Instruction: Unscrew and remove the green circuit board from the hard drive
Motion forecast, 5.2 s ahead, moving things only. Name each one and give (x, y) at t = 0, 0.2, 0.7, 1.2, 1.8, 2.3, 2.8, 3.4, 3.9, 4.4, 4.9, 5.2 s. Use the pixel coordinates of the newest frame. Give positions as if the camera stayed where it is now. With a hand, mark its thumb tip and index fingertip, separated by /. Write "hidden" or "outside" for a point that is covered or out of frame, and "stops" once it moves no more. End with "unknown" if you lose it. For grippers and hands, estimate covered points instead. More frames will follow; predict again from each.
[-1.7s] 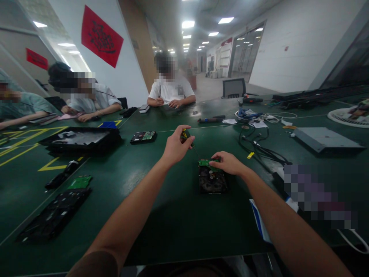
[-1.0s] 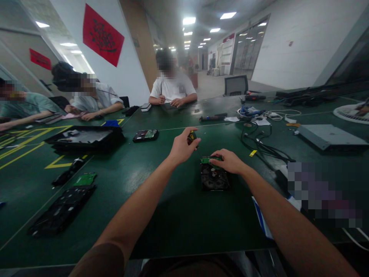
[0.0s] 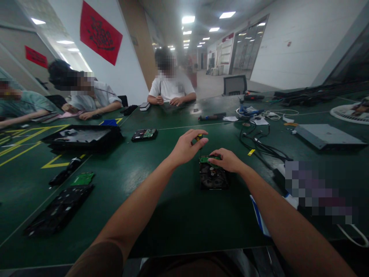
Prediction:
left hand: (206, 139)/(208, 134) (207, 132)/(210, 134) (197, 133)/(199, 137) (199, 133)/(201, 136) (197, 134)/(202, 137) (198, 134)/(202, 137) (196, 132)/(201, 138) (200, 135)/(205, 141) (201, 135)/(202, 139) (198, 133)/(200, 136) (195, 131)/(199, 134) (199, 131)/(203, 136)
right hand: (210, 160)/(209, 156) (210, 160)/(210, 156) (210, 160)/(210, 156) (210, 160)/(210, 156) (210, 160)/(211, 156) (209, 157)/(212, 155) (210, 156)/(212, 155) (210, 157)/(210, 154) (215, 150)/(214, 154) (216, 152)/(215, 153) (213, 158)/(213, 153) (213, 158)/(213, 153)

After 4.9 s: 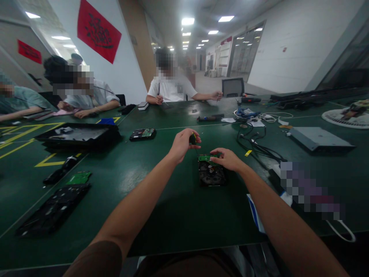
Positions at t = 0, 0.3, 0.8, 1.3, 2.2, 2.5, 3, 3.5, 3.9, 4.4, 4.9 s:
right hand: (211, 158)/(211, 153) (211, 158)/(211, 153) (211, 158)/(211, 153) (213, 149)/(213, 153) (214, 147)/(214, 154) (213, 152)/(213, 154) (212, 157)/(212, 154) (212, 157)/(213, 155) (212, 157)/(212, 154) (211, 159)/(211, 154) (209, 157)/(208, 152)

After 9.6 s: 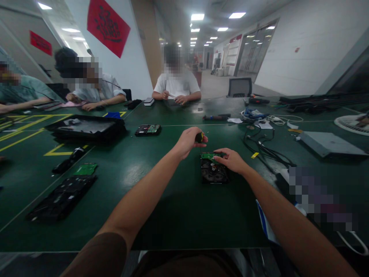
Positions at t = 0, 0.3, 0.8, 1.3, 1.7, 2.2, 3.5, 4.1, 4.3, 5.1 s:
left hand: (201, 130)/(205, 134) (202, 130)/(206, 136) (198, 128)/(202, 134) (198, 127)/(201, 134) (202, 127)/(202, 135) (200, 128)/(199, 130) stops

